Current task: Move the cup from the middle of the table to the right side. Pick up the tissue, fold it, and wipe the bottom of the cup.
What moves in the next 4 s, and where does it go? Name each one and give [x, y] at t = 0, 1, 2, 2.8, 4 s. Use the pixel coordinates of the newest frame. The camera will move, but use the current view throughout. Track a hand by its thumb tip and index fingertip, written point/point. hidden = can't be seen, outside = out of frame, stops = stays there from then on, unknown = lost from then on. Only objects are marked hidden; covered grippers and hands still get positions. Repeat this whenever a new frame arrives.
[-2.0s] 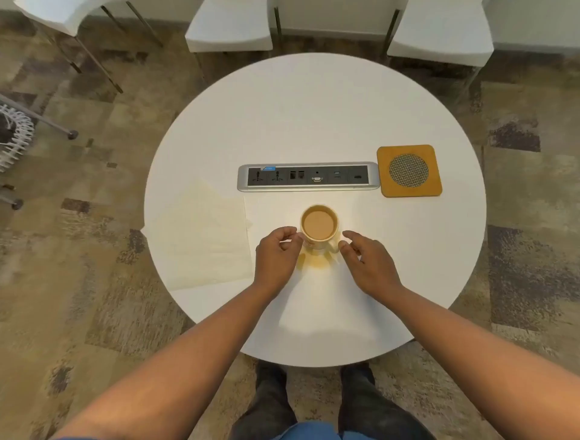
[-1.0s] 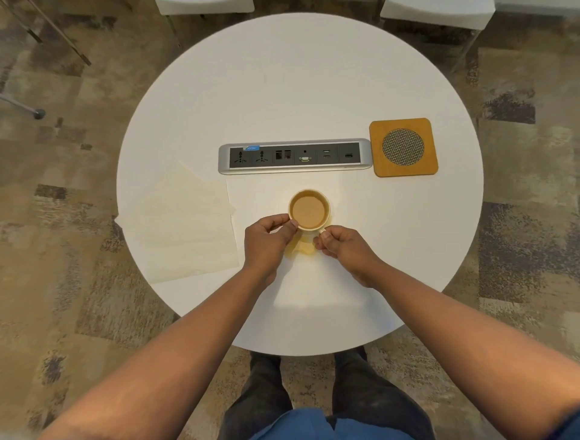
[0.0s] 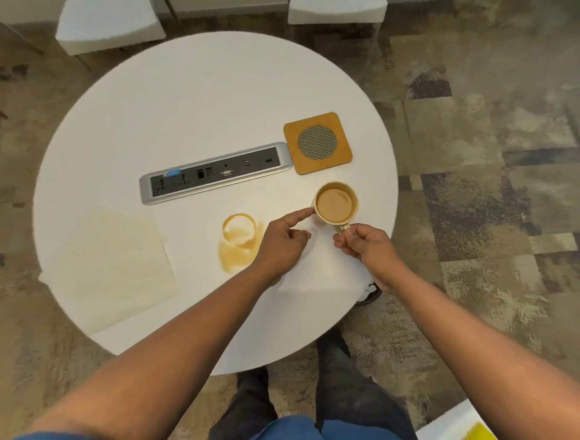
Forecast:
patterned mug of coffee: [335, 205] [364, 204] stops
white paper tissue: [116, 270] [116, 270] [116, 270] [109, 273] [152, 248]
left hand: [301, 236]/[316, 210] [336, 232]/[348, 204] [202, 270]/[205, 263] [133, 302]/[139, 300] [102, 240]/[135, 227]
right hand: [345, 233]/[339, 239] [372, 230]/[365, 236] [257, 258]/[257, 261] [163, 287]/[165, 270] [173, 236]/[178, 226]

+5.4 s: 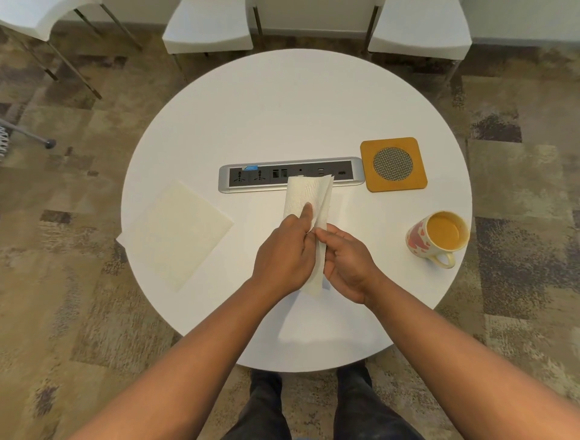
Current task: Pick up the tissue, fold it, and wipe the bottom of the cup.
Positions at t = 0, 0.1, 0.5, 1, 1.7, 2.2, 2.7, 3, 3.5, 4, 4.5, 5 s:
white paper tissue: [310, 218] [310, 218] [310, 218] [316, 236] [318, 244] [316, 249] [323, 243] [327, 238] [346, 228] [372, 225] [438, 239] [539, 278]
left hand: [309, 227]/[307, 200] [309, 227]/[306, 200] [323, 241]/[311, 205] [300, 222]/[277, 205] [300, 233]/[295, 202] [286, 222]/[282, 189] [295, 244]/[297, 226] [298, 251]/[305, 240] [314, 262]/[321, 240] [326, 277]/[340, 240] [373, 263]/[385, 239] [458, 262]/[460, 267]
right hand: [317, 229]/[304, 220] [317, 229]/[304, 220] [313, 224]/[298, 225] [330, 231]/[320, 222] [332, 240]/[320, 231] [330, 242]/[321, 237] [337, 238]/[327, 230] [342, 234]/[333, 226] [361, 227]/[351, 216] [382, 222]/[373, 212] [445, 229]/[440, 215] [531, 267]/[526, 254]

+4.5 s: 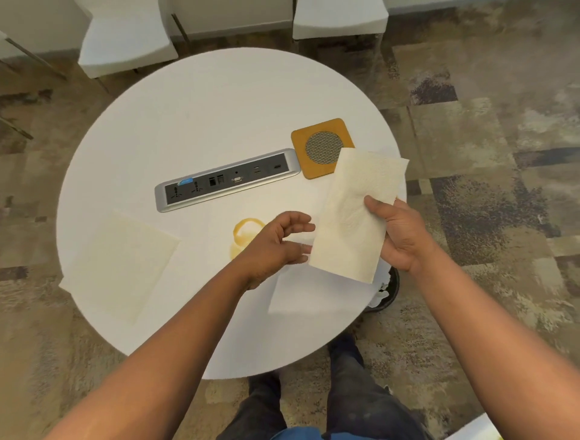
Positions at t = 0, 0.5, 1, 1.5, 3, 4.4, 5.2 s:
patterned mug of coffee: [374, 207] [374, 207] [373, 205] [377, 201] [376, 190] [393, 184] [373, 179]
white paper tissue: [357, 214] [446, 230] [438, 247] [427, 248] [368, 227] [391, 217] [417, 194]
left hand: [309, 250]/[315, 225] [389, 230]/[393, 234] [389, 225]/[400, 232] [383, 223]/[396, 238] [358, 206]/[346, 228] [373, 201]/[370, 227] [354, 197]/[345, 224]
right hand: [367, 202]/[362, 190] [452, 219]/[446, 209] [446, 235]/[438, 227] [435, 237]/[426, 232] [391, 201]/[363, 195] [413, 198]/[384, 188] [427, 192]/[412, 180]

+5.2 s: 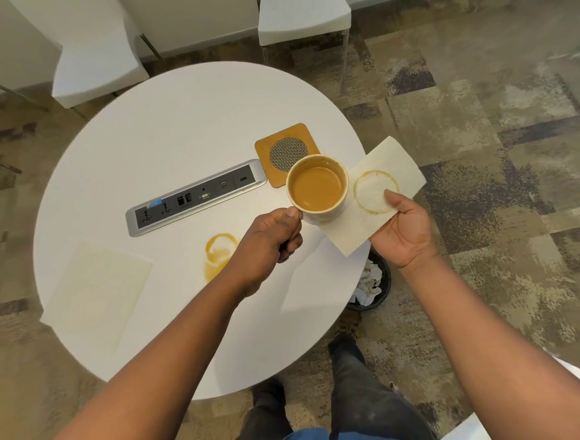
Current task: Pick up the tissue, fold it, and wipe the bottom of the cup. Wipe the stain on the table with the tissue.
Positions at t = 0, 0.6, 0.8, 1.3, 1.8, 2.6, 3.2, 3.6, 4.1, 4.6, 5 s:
patterned mug of coffee: [317, 188] [331, 197] [336, 196] [333, 198] [319, 191] [297, 188] [296, 192] [296, 193] [291, 192] [287, 188] [286, 187]
white paper tissue: [372, 195] [371, 190] [374, 190] [371, 196] [363, 200] [374, 221] [365, 236] [366, 240] [362, 256] [361, 184] [349, 198]
left hand: [296, 209]/[288, 238] [308, 218]/[296, 245] [309, 218]/[298, 244] [305, 218]/[295, 245] [295, 209]/[285, 237] [280, 206]/[278, 231] [279, 211]/[276, 236] [278, 213]/[275, 238] [274, 212]/[270, 238] [270, 207]/[266, 232] [269, 205]/[265, 230]
right hand: [381, 192]/[365, 182] [376, 193]/[349, 185] [362, 195]/[333, 192] [361, 198]/[333, 193] [370, 197]/[342, 191] [366, 235]/[363, 221] [383, 226]/[378, 224] [385, 241]/[381, 228] [368, 248]/[373, 228] [372, 200]/[371, 198] [350, 217]/[344, 201]

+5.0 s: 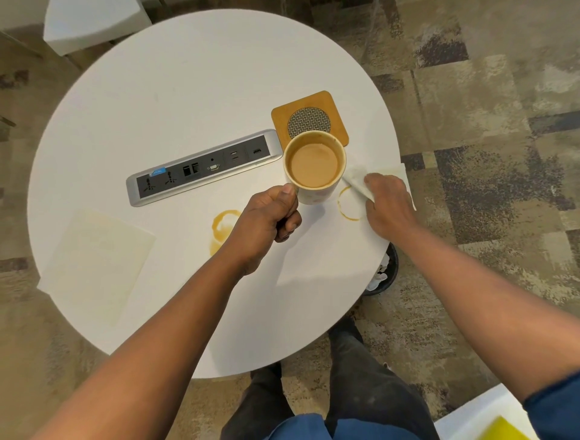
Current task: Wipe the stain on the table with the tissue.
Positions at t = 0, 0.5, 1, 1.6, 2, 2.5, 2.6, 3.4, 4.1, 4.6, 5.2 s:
white paper tissue: [373, 181] [365, 195] [369, 211] [377, 205] [372, 207] [364, 175] [357, 178] [375, 229] [383, 206] [371, 175] [340, 222]
left hand: [293, 186]/[287, 215] [293, 189]/[287, 218] [293, 193]/[287, 223] [295, 192]/[290, 222] [300, 193]/[293, 224] [294, 194]/[288, 224] [293, 195]/[286, 224] [292, 197]/[285, 227] [296, 195]/[290, 224] [288, 197]/[283, 226] [288, 195]/[282, 224]
right hand: [373, 203]/[368, 184] [353, 221]/[334, 197] [364, 234]/[340, 219] [399, 208]/[382, 187] [379, 231]/[383, 212] [383, 186]/[375, 170] [368, 180]/[364, 173] [383, 225]/[368, 218] [385, 219]/[385, 203] [382, 177]/[375, 168] [362, 214]/[344, 219]

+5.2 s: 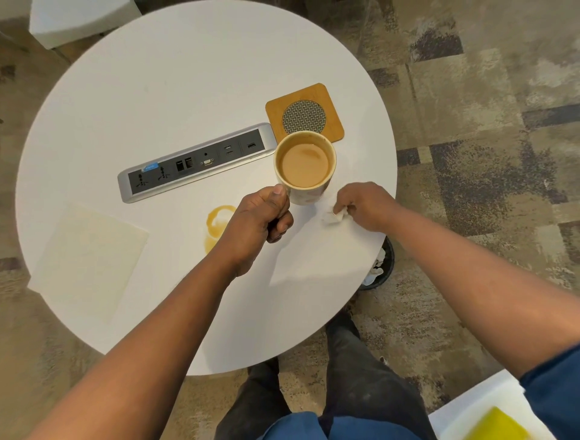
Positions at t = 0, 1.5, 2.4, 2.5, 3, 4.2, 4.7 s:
patterned mug of coffee: [304, 166] [300, 170] [315, 173] [322, 174] [343, 176] stops
white paper tissue: [335, 216] [351, 198] [344, 236] [355, 228] [378, 204] [375, 164] [243, 204]
left hand: [283, 188]/[277, 217] [277, 193]/[269, 222] [295, 197]/[289, 224] [302, 198]/[296, 224] [331, 201]/[333, 222] [319, 211]/[315, 211] [166, 258]/[172, 242]
right hand: [357, 208]/[339, 213] [357, 196]/[346, 193] [346, 238]/[343, 227] [355, 231]/[354, 220] [374, 211]/[378, 201] [370, 171]/[373, 155] [259, 203]/[247, 200]

